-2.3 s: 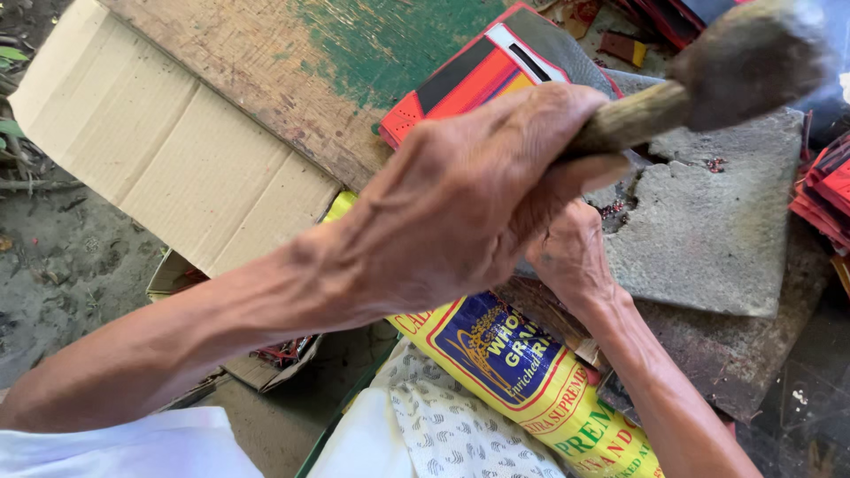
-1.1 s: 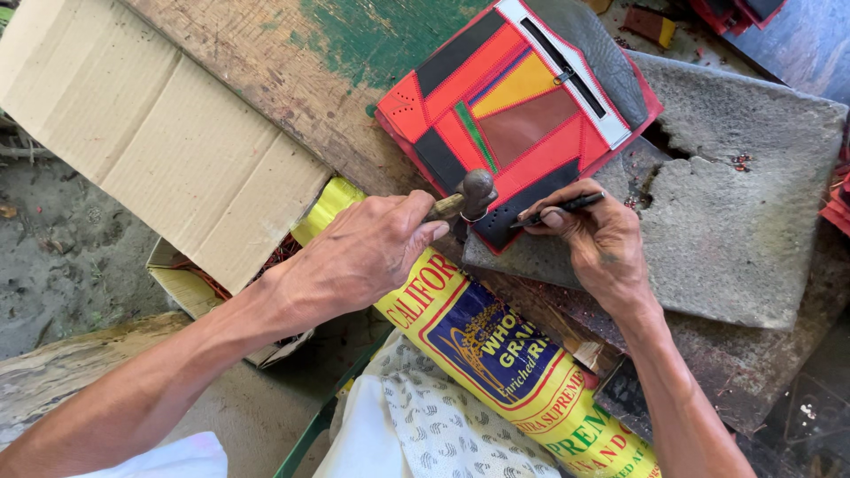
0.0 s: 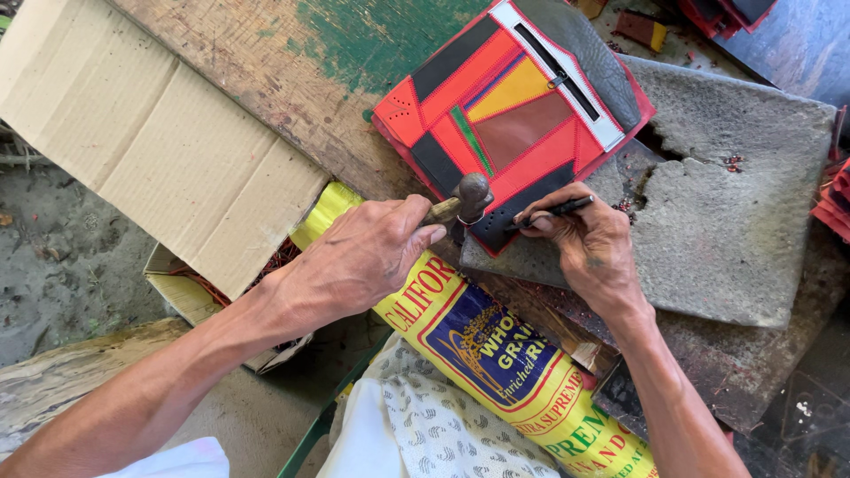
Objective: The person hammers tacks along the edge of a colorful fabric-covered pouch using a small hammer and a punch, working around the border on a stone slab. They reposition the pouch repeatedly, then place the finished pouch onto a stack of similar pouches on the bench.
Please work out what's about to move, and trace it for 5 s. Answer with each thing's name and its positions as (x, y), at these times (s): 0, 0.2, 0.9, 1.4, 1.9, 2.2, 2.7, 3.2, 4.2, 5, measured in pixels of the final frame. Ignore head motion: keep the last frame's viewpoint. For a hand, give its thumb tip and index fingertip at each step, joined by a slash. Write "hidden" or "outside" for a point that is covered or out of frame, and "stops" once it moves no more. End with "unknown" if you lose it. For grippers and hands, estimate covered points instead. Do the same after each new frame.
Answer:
ball-peen hammer: (442, 210) (442, 210) (482, 185) (581, 177) (545, 187) (526, 181) (555, 176) (533, 173) (795, 46) (294, 133)
thin black metal punch: (550, 212) (551, 212) (547, 214) (550, 210) (552, 205) (553, 203) (546, 207) hidden hidden (571, 203)
left hand: (437, 235)/(413, 229) (437, 235)/(413, 229) (476, 221)/(445, 208) (556, 220)/(520, 198) (518, 228)/(481, 211) (505, 221)/(469, 203) (536, 218)/(491, 198) (510, 215)/(475, 198) (648, 201)/(629, 143) (390, 194)/(387, 169)
right hand: (539, 215)/(535, 212) (538, 212)/(536, 211) (536, 218)/(529, 211) (528, 219)/(533, 218) (539, 209)/(538, 194) (536, 203)/(531, 192) (530, 213)/(530, 205) (535, 208)/(531, 193) (514, 230)/(528, 196) (581, 190)/(567, 203)

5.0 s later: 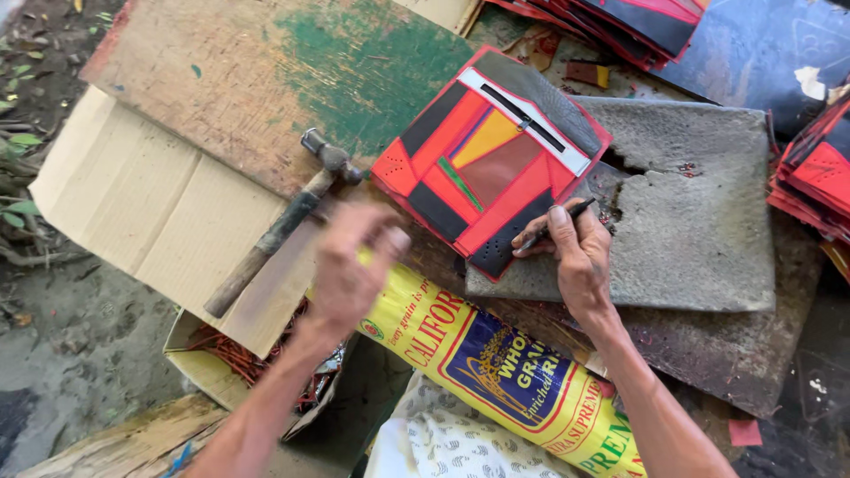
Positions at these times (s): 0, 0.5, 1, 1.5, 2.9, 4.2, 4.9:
thin black metal punch: (555, 224) hidden hidden hidden (632, 195) (674, 202) (672, 238)
patchwork pouch with yellow triangle and green strip: (489, 162) (499, 179) (565, 198) outside (840, 166) stops
patchwork pouch with fanned orange and pink stripes: (644, 13) (644, 13) (644, 13) (644, 13) outside (539, 214) (493, 171)
left hand: (395, 239)/(389, 217) (478, 244)/(475, 229) (537, 276)/(532, 255) (761, 149)/(757, 119) outside (471, 131)/(438, 72) (452, 209)/(439, 183)
right hand: (561, 211)/(551, 224) (578, 252)/(562, 251) (604, 278)/(606, 262) outside (627, 184)/(621, 181) (691, 173)/(642, 176) (688, 215)/(655, 211)

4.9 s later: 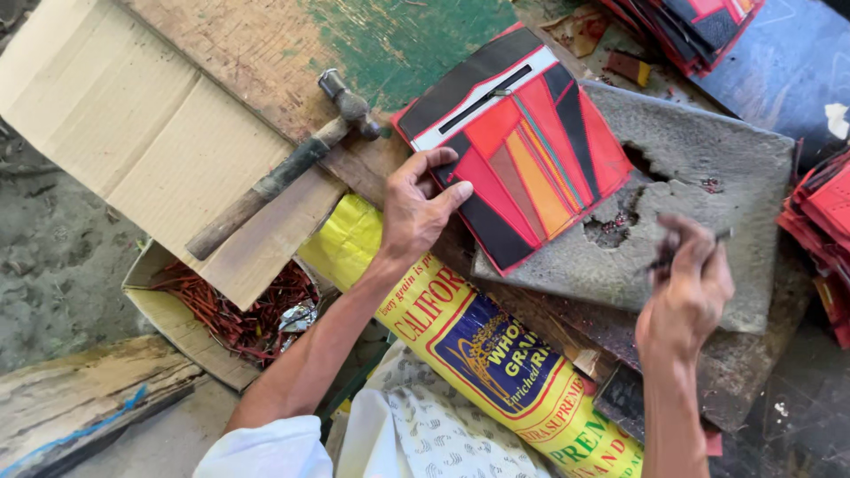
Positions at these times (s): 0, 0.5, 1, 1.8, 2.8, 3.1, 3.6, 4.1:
thin black metal punch: (688, 251) (572, 328) (562, 286) (563, 267) (582, 295) (588, 258) (558, 226) (596, 219)
patchwork pouch with fanned orange and pink stripes: (515, 153) (516, 159) (506, 172) (502, 161) (504, 149) (510, 141) (509, 141) (502, 145)
left hand: (469, 185)/(458, 155) (474, 223)/(463, 174) (484, 244)/(480, 207) (500, 254)/(491, 202) (485, 246)/(480, 196) (486, 239)/(478, 192) (485, 238)/(478, 194) (483, 231)/(474, 186)
right hand: (710, 230)/(676, 221) (571, 317)/(557, 308) (545, 280)/(545, 287) (548, 263)/(547, 272) (599, 289)/(588, 285) (564, 259)/(588, 248) (560, 217)/(563, 219) (615, 211)/(597, 215)

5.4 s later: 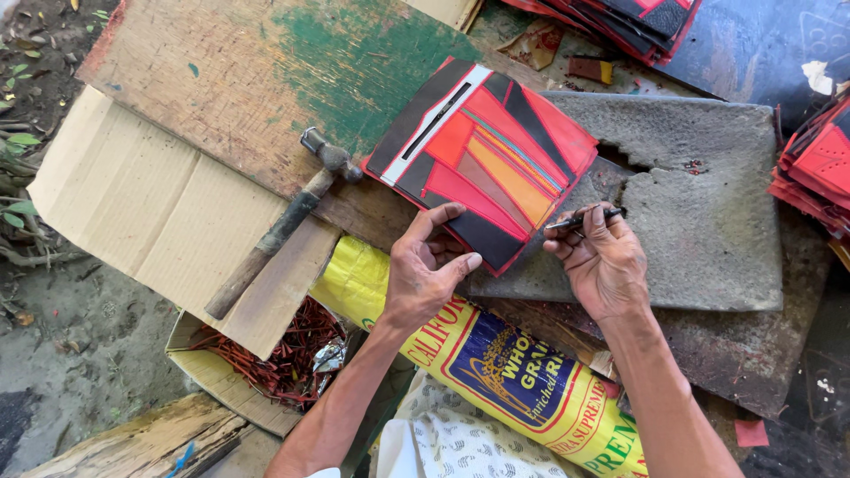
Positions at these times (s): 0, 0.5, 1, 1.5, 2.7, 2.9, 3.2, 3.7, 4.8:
thin black metal punch: (584, 220) (599, 253) (551, 322) (545, 320) (547, 318) (568, 303) (586, 214) (607, 238) (526, 238)
patchwork pouch with fanned orange and pink stripes: (481, 162) (475, 168) (463, 233) (468, 227) (462, 226) (466, 208) (447, 159) (439, 163) (451, 160)
left hand: (478, 258)/(462, 209) (472, 266)/(455, 213) (451, 303)/(434, 226) (447, 292)/(431, 232) (446, 292)/(434, 235) (452, 279)/(440, 235) (483, 247)/(476, 227) (473, 259)/(465, 244) (474, 259)/(465, 244)
right hand: (602, 212)/(586, 216) (605, 257)/(599, 248) (528, 317)/(539, 329) (524, 318)/(533, 329) (525, 314)/(531, 326) (533, 292)/(539, 296) (548, 212)/(554, 212) (629, 212)/(598, 220) (520, 241)/(517, 235)

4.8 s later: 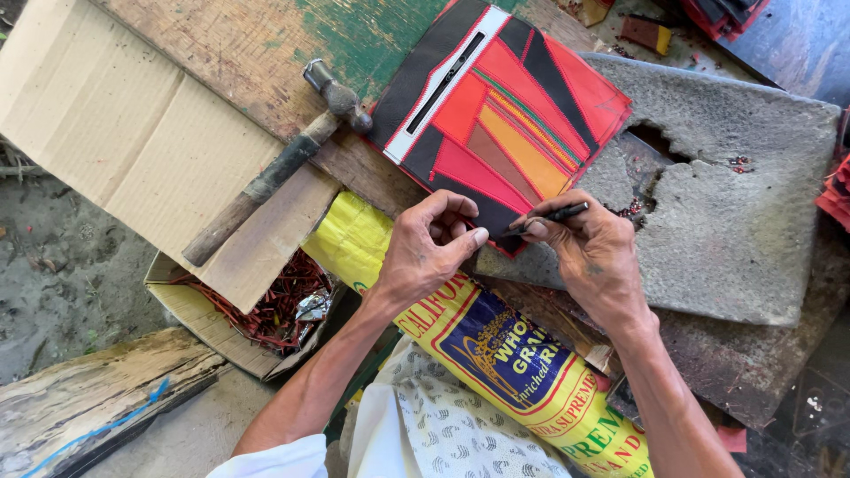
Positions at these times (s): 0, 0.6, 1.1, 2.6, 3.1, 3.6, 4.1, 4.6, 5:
ball-peen hammer: (299, 149) (299, 149) (289, 138) (359, 216) (514, 209) (605, 245) (491, 206) (490, 203) (519, 211)
patchwork pouch with fanned orange and pink stripes: (498, 122) (496, 144) stops
left hand: (484, 234)/(476, 217) (400, 182)/(386, 159) (310, 146)/(291, 133) (381, 234)/(371, 219) (512, 257)/(490, 236) (614, 273)/(578, 236) (493, 231)/(454, 223) (490, 231)/(455, 219) (532, 238)/(496, 218)
right hand: (537, 222)/(535, 215) (529, 226)/(533, 219) (533, 222)/(534, 216) (519, 220)/(523, 216) (523, 227)/(520, 223) (531, 235)/(518, 224) (542, 209)/(528, 198) (540, 213)/(529, 202) (528, 223)/(522, 214)

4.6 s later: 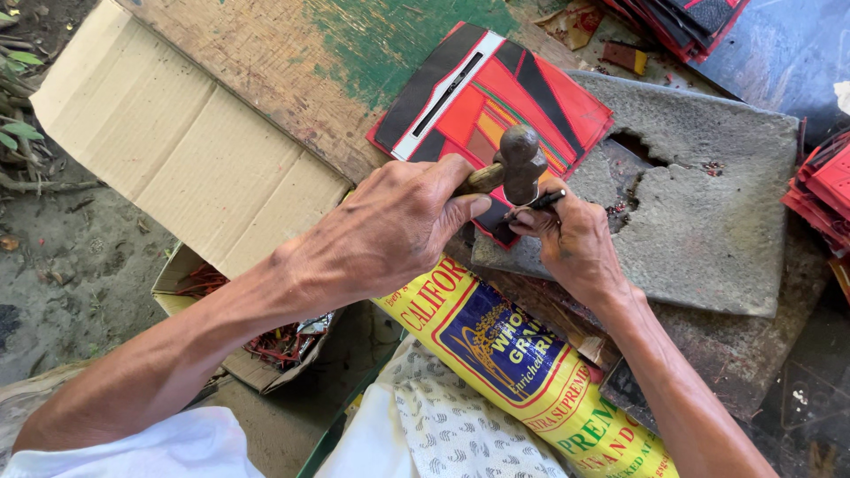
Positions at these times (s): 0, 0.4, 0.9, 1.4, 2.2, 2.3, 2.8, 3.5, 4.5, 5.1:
ball-peen hammer: (482, 179) (504, 174) (502, 175) (491, 175) (595, 143) (528, 189) (499, 176) (502, 174) (505, 174) (435, 187)
thin black metal punch: (538, 203) (529, 209) (538, 200) (547, 191) (550, 190) (550, 190) (552, 189) (548, 190) hidden (562, 210)
patchwork pouch with fanned orange and pink stripes: (489, 125) (489, 125) (489, 125) (489, 125) (489, 125) (489, 125) (489, 125) (489, 125) (489, 125) (507, 134)
left hand: (483, 206)/(453, 197) (516, 199)/(487, 187) (493, 204)/(464, 197) (487, 203)/(451, 197) (580, 193)/(555, 166) (521, 197)/(502, 189) (490, 204)/(457, 193) (501, 203)/(468, 189) (495, 192)/(470, 187) (471, 197)/(446, 185)
right hand: (532, 208)/(521, 198) (521, 217)/(515, 208) (530, 209)/(523, 191) (533, 199)/(523, 193) (527, 219)/(516, 215) (526, 214)/(514, 198) (530, 195)/(522, 180) (526, 199)/(521, 184) (519, 202)/(524, 192) (557, 205)/(555, 209)

